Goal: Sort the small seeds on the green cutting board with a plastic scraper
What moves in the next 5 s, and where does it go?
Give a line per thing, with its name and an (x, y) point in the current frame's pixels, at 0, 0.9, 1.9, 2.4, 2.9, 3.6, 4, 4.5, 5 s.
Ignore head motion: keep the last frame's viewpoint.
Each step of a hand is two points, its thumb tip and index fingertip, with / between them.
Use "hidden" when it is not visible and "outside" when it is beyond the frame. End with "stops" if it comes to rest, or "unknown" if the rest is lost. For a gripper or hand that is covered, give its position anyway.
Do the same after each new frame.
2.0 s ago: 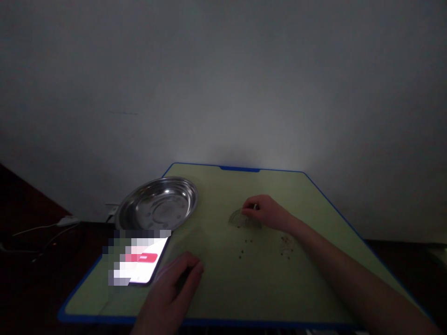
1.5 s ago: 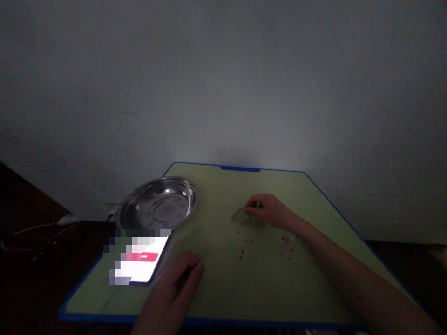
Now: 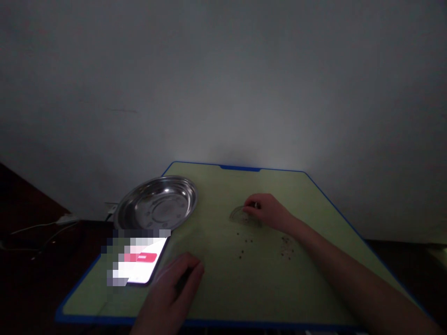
clear semicircular plastic scraper: (244, 216) (241, 218) (251, 227) (258, 228) (265, 235) (252, 239) (248, 243) (247, 272) (250, 302)
small group of dark seeds: (244, 245) (244, 245) (244, 245) (244, 245) (244, 245) (244, 245) (244, 256) (245, 292) hidden
right hand: (244, 209)/(244, 211) (241, 211)/(242, 214) (251, 219)/(253, 224) (257, 220)/(261, 226) (265, 227)/(268, 234) (251, 230)/(253, 234) (245, 234)/(246, 237) (243, 261)/(244, 264) (246, 290)/(246, 293)

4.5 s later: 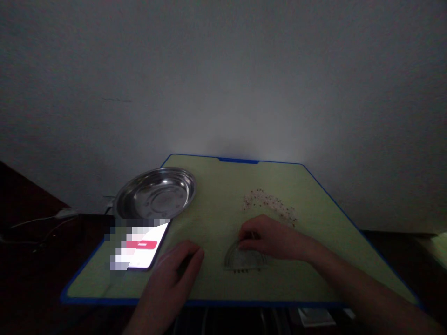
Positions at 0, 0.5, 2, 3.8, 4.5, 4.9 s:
clear semicircular plastic scraper: (244, 257) (246, 284) (247, 233) (249, 219) (245, 226) (244, 218)
right hand: (241, 247)/(241, 250) (243, 273)/(243, 276) (251, 221)/(257, 232) (251, 207)/(257, 215) (247, 215)/(252, 223) (245, 207)/(251, 214)

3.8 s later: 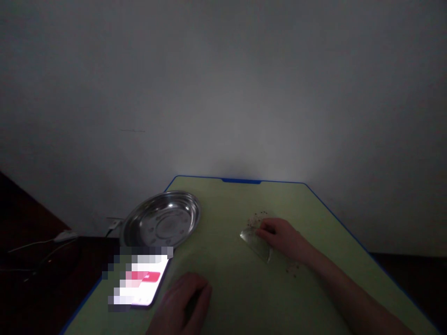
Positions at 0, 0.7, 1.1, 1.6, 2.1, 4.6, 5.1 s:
clear semicircular plastic scraper: (256, 245) (253, 253) (251, 244) (236, 259) (250, 313) (316, 243) (280, 224)
right hand: (258, 231)/(265, 241) (254, 241)/(260, 249) (252, 231)/(258, 239) (232, 250)/(234, 253) (242, 301)/(244, 301) (311, 236)/(311, 241) (281, 216)/(280, 220)

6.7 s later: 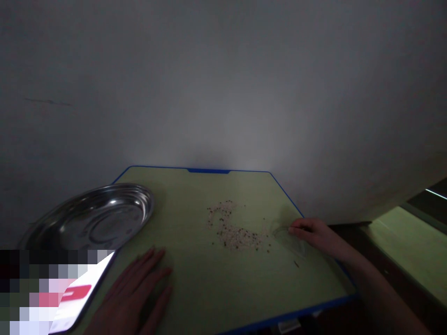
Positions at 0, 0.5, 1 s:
clear semicircular plastic scraper: (289, 238) (285, 260) (282, 271)
right hand: (289, 229)/(293, 238) (286, 246)/(294, 258) (283, 257)/(294, 273)

